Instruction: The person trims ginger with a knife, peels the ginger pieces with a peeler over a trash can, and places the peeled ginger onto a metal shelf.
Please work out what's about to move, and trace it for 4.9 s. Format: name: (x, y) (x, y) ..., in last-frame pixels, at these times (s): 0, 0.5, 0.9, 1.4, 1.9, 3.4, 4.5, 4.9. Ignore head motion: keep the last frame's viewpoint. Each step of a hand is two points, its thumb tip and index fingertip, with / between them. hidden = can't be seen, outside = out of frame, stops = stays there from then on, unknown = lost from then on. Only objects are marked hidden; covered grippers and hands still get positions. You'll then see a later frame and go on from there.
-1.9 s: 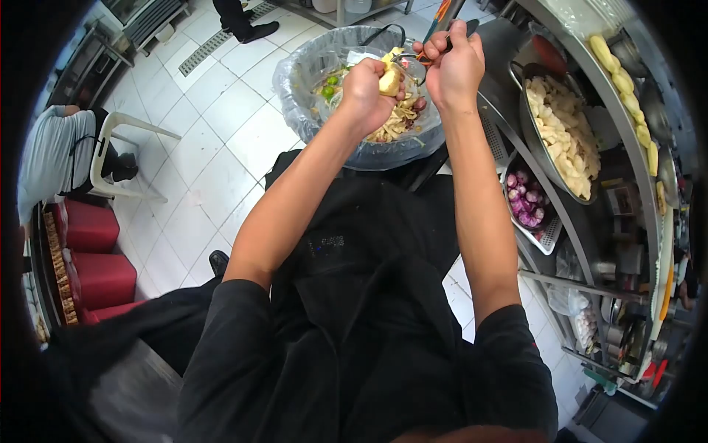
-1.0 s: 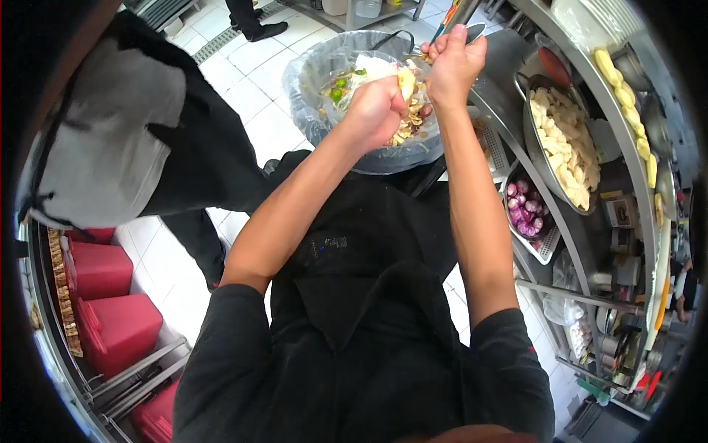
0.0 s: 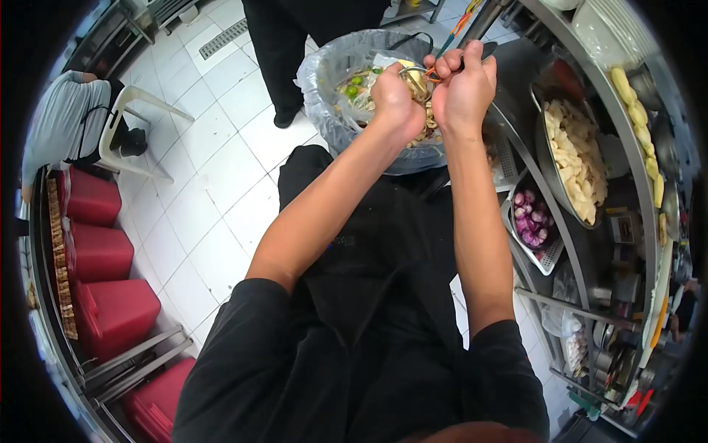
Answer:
metal peeler with black handle: (447, 66) (457, 55) (441, 67) (436, 67) (461, 53) (462, 61) (463, 68) (451, 60)
knobby pale yellow ginger piece: (415, 82) (413, 90) (401, 88) (406, 86) (402, 100) (424, 89) (423, 102) (398, 92)
left hand: (394, 67)/(418, 60) (402, 75)/(419, 68) (391, 70)/(410, 65) (390, 70)/(410, 64) (399, 82)/(411, 87) (407, 71)/(417, 75) (413, 85)/(425, 83) (392, 78)/(406, 77)

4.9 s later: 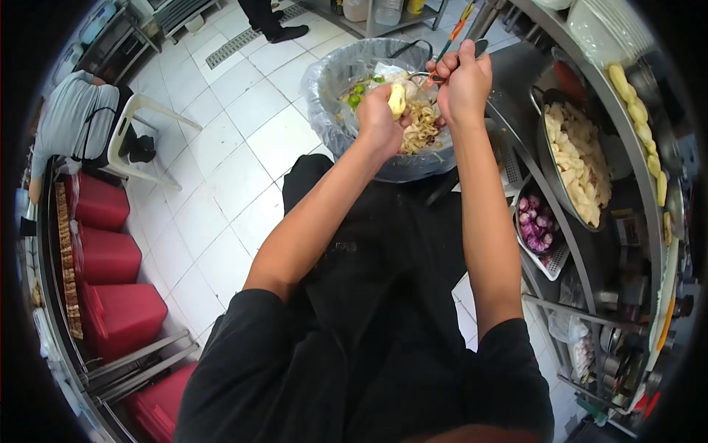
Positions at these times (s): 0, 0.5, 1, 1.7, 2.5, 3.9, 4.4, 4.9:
metal peeler with black handle: (447, 66) (445, 77) (464, 56) (444, 87) (445, 86) (425, 72) (430, 76) (438, 72)
knobby pale yellow ginger piece: (397, 100) (414, 97) (401, 111) (410, 107) (417, 107) (379, 95) (400, 100) (405, 115)
left hand: (390, 87)/(404, 84) (399, 83)/(417, 75) (397, 93)/(403, 96) (400, 83)/(417, 81) (406, 92)/(425, 81) (370, 77)/(390, 79) (391, 82)/(408, 76) (395, 92)/(411, 90)
right hand: (468, 39)/(465, 50) (469, 53)/(466, 64) (473, 38)/(473, 48) (474, 62)/(469, 74) (473, 59)/(465, 72) (451, 44)/(449, 57) (457, 50)/(451, 60) (460, 48)/(455, 58)

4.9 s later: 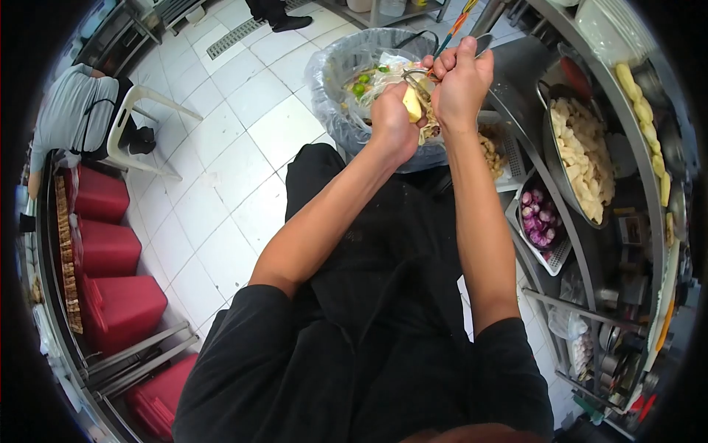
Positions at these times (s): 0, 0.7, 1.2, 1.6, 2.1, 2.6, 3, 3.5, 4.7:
metal peeler with black handle: (447, 62) (462, 63) (457, 69) (450, 62) (458, 52) (509, 75) (531, 93) (518, 87) (492, 79)
knobby pale yellow ginger piece: (412, 104) (404, 83) (422, 91) (422, 99) (438, 116) (433, 104) (429, 96) (424, 85) (431, 98)
left hand: (402, 81)/(419, 79) (397, 69)/(413, 71) (401, 58)/(433, 65) (401, 67)/(431, 74) (419, 59)/(433, 66) (440, 115)/(448, 108) (440, 128)/(445, 125) (424, 89)/(425, 73) (429, 84)/(450, 83)
right hand: (469, 38)/(464, 49) (495, 38)/(487, 47) (484, 42)/(477, 54) (457, 41)/(459, 51) (463, 30)/(465, 38) (528, 56)/(524, 63) (553, 76)/(545, 82) (543, 74)/(533, 76) (525, 62)/(510, 61)

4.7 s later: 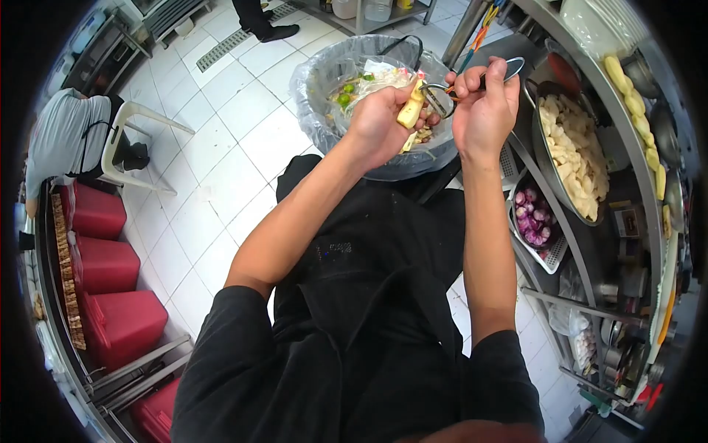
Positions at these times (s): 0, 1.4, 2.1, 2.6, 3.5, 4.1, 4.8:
metal peeler with black handle: (472, 84) (501, 72) (475, 89) (482, 77) (467, 82) (479, 76) (462, 86)
knobby pale yellow ginger piece: (412, 107) (416, 115) (430, 109) (432, 125) (418, 126) (407, 117) (408, 117)
left hand: (409, 93)/(431, 90) (417, 110)/(429, 105) (424, 108)/(425, 90) (430, 120)/(432, 107) (432, 136)/(432, 114) (410, 114)/(417, 99) (407, 101)/(417, 104)
right hand: (506, 64)/(491, 63) (523, 57)/(514, 59) (513, 67)/(495, 62) (476, 67)/(481, 64) (484, 58)/(477, 61) (491, 55)/(488, 65) (492, 64)/(478, 64)

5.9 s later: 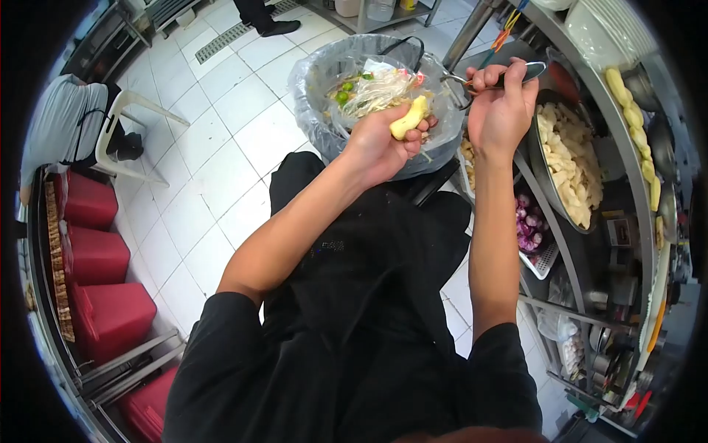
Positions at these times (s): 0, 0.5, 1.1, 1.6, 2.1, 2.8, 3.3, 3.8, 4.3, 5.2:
metal peeler with black handle: (494, 81) (472, 84) (497, 61) (536, 79) (519, 93) hidden hidden (543, 107) (511, 95) (444, 77)
knobby pale yellow ginger piece: (410, 117) (413, 120) (393, 80) (389, 71) (637, 109) (629, 96) stops
short ginger piece: (658, 229) (658, 229) (658, 229) (658, 229) (658, 229) (658, 229) (654, 239) (673, 259) (352, 103) (406, 104)
left hand: (403, 108)/(422, 108) (409, 103)/(421, 106) (425, 81)/(413, 68) (405, 45)/(410, 53) (642, 123)/(652, 112) (664, 249)/(672, 246) (652, 237)/(656, 229) (664, 263)/(674, 246) (348, 71)/(362, 80) (392, 75)/(404, 77)
right hand: (524, 65)/(511, 63) (496, 64)/(485, 60) (522, 50)/(512, 49) (552, 77)/(549, 77) (534, 88)/(524, 84) (541, 104)/(534, 84) (535, 109)/(519, 92) (569, 112)/(546, 98) (549, 89)/(541, 86) (477, 52)/(464, 52)

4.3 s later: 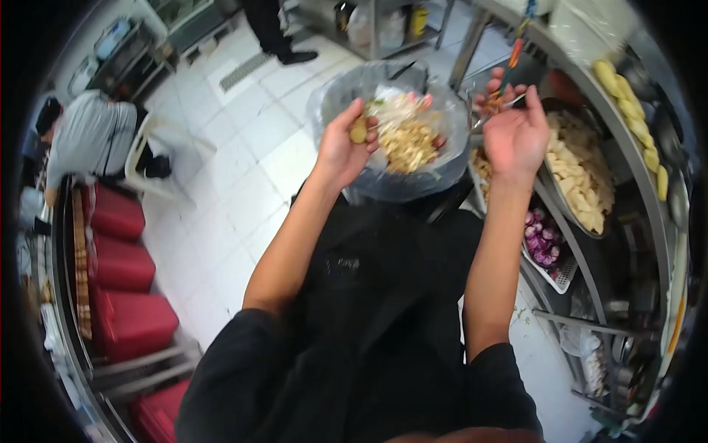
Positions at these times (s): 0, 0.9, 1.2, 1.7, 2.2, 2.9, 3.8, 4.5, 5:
metal peeler with black handle: (500, 105) (435, 96) (433, 96) (440, 76) (422, 95) (439, 71) (446, 74) (448, 82) (429, 93)
short ginger piece: (360, 126) (406, 125) (407, 124) (385, 123) (396, 121) (385, 120) (383, 118) (394, 126) (390, 121)
left hand: (354, 98)/(368, 105) (393, 99)/(404, 100) (398, 109)/(406, 108) (379, 108)/(384, 115) (385, 104)/(398, 103) (378, 104)/(382, 109) (378, 103)/(386, 108) (386, 106)/(395, 114) (384, 102)/(401, 101)
right hand: (535, 94)/(526, 91) (460, 68)/(449, 70) (450, 68)/(444, 71) (447, 60)/(445, 65) (443, 68)/(435, 73) (446, 52)/(443, 59) (450, 61)/(447, 67) (452, 67)/(449, 72) (455, 68)/(444, 72)

